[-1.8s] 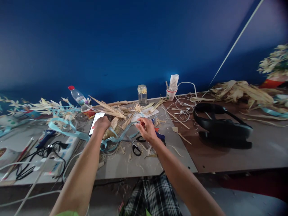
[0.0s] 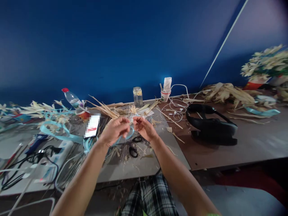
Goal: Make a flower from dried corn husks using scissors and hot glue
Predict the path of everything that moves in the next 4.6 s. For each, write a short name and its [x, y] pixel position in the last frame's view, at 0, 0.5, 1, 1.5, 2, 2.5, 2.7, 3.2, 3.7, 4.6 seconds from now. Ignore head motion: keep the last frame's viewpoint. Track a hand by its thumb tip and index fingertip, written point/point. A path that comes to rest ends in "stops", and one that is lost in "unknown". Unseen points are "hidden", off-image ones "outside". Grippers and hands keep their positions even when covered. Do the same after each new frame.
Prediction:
thin metal wire stem: [126, 124] [134, 138] [134, 133] [119, 134] [118, 138] [119, 138] [119, 136] [121, 130] [125, 129] [124, 127]
short light blue ribbon strip: [126, 130] [126, 130] [126, 130] [126, 130] [126, 130] [127, 130] [127, 128] [129, 128] [128, 127] [134, 127]
left hand: [130, 123]/[128, 122] [142, 142]/[138, 141] [138, 132]/[138, 134] [120, 124]/[122, 122] [120, 125]/[123, 122] [120, 125]/[123, 123] [121, 126]/[124, 123] [122, 126]/[123, 119] [127, 127]/[127, 123] [126, 127]/[125, 126]
right hand: [142, 118]/[135, 119] [135, 122]/[135, 124] [134, 123]/[134, 121] [138, 124]/[137, 126] [134, 126]/[131, 126] [132, 129]/[131, 127] [133, 126]/[130, 124] [137, 124]/[136, 129] [131, 128]/[129, 128] [149, 112]/[148, 109]

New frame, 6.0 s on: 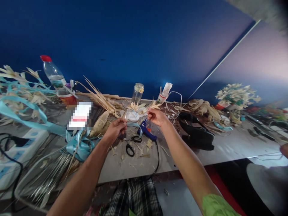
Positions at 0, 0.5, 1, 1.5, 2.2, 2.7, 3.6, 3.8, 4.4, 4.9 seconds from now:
thin metal wire stem: [122, 124] [123, 123] [122, 123] [121, 123] [111, 127] [113, 129] [112, 130] [113, 132] [111, 134] hidden
dried corn husk piece: [124, 116] [124, 116] [124, 116] [124, 116] [124, 116] [124, 116] [122, 114] [122, 113] [124, 106] [133, 109]
left hand: [128, 124]/[126, 123] [128, 124]/[126, 123] [128, 124]/[126, 123] [125, 122]/[123, 121] [117, 116]/[115, 116] [114, 115]/[113, 116] [116, 115]/[115, 116] [116, 116]/[115, 117] [118, 117]/[116, 117] [130, 123]/[127, 122]
right hand: [148, 110]/[149, 110] [140, 114]/[141, 115] [138, 116]/[137, 118] [145, 116]/[144, 115] [122, 128]/[118, 124] [119, 128]/[117, 127] [121, 118]/[123, 114] [123, 117]/[124, 112] [124, 116]/[125, 111] [132, 119]/[132, 119]

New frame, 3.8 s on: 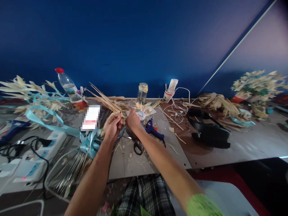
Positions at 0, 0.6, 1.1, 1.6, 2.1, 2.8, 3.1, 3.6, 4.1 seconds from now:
dried corn husk piece: [127, 113] [129, 106] [140, 109] [143, 114] [143, 116] [147, 118] [147, 119] [143, 119] [139, 119]
left hand: [122, 116]/[121, 117] [123, 117]/[122, 118] [135, 122]/[132, 122] [132, 119]/[129, 123] [130, 118]/[128, 122] [134, 120]/[131, 122] [137, 121]/[133, 123] [134, 119]/[130, 121] [130, 119]/[126, 121]
right hand: [129, 117]/[130, 112] [130, 116]/[130, 111] [137, 119]/[137, 118] [138, 119]/[138, 121] [136, 119]/[136, 121] [140, 116]/[140, 119] [137, 117]/[138, 121] [135, 117]/[135, 122] [135, 118]/[135, 123]

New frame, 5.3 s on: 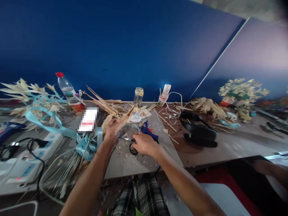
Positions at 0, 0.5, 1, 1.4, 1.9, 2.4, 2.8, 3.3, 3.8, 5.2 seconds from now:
black-handled scissors: [133, 143] [132, 143] [135, 142] [138, 145] [138, 148] [141, 132] [134, 126] [138, 126] [136, 128] [138, 128]
right hand: [132, 144]/[132, 138] [133, 147]/[135, 141] [140, 143]/[138, 143] [142, 147]/[139, 136] [142, 152]/[139, 140] [136, 133]/[135, 134] [130, 128]/[130, 131] [134, 128]/[131, 126] [132, 130]/[128, 128] [134, 130]/[134, 131]

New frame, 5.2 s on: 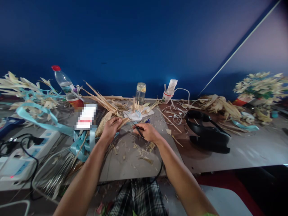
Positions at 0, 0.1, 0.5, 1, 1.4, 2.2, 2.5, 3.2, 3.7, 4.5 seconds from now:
thin metal wire stem: hidden hidden hidden [113, 152] [113, 158] [116, 150] [116, 151] hidden hidden hidden
dried corn husk piece: [123, 122] [123, 122] [118, 118] [118, 118] [117, 118] [124, 120] [126, 122] [134, 125] [132, 127] [126, 126]
black-handled scissors: [137, 128] [137, 126] [135, 126] [128, 134] [127, 139] stops
left hand: [123, 120]/[121, 122] [123, 119]/[121, 121] [119, 116]/[115, 118] [119, 118]/[115, 119] [119, 117]/[115, 120] [124, 120]/[121, 122] [125, 121]/[122, 123] [130, 125]/[128, 125] [130, 124]/[127, 124] [123, 121]/[122, 122]
right hand: [133, 131]/[133, 131] [132, 130]/[133, 129] [131, 130]/[133, 125] [128, 137]/[131, 140] [128, 144]/[129, 138] [122, 119]/[125, 123] [130, 120]/[133, 122] [136, 117]/[133, 117] [135, 117]/[132, 118] [130, 123]/[131, 119]

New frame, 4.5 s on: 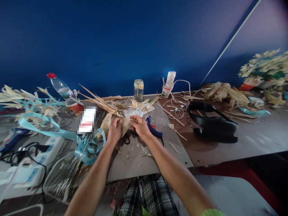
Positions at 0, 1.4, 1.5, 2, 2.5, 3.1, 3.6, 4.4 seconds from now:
dried corn husk piece: [126, 125] [137, 120] [136, 120] [135, 121] [134, 117] [134, 117] [132, 117] [128, 119]
left hand: [123, 121]/[123, 122] [131, 123]/[131, 117] [131, 124]/[133, 120] [132, 125]/[132, 126] [130, 123]/[131, 122] [130, 123]/[130, 123] [128, 121]/[127, 122] [126, 120]/[123, 123]
right hand: [130, 122]/[131, 118] [140, 114]/[142, 118] [139, 114]/[142, 118] [138, 114]/[140, 118] [134, 120]/[136, 121] [136, 118]/[137, 121] [135, 119]/[135, 120] [131, 119]/[131, 123]

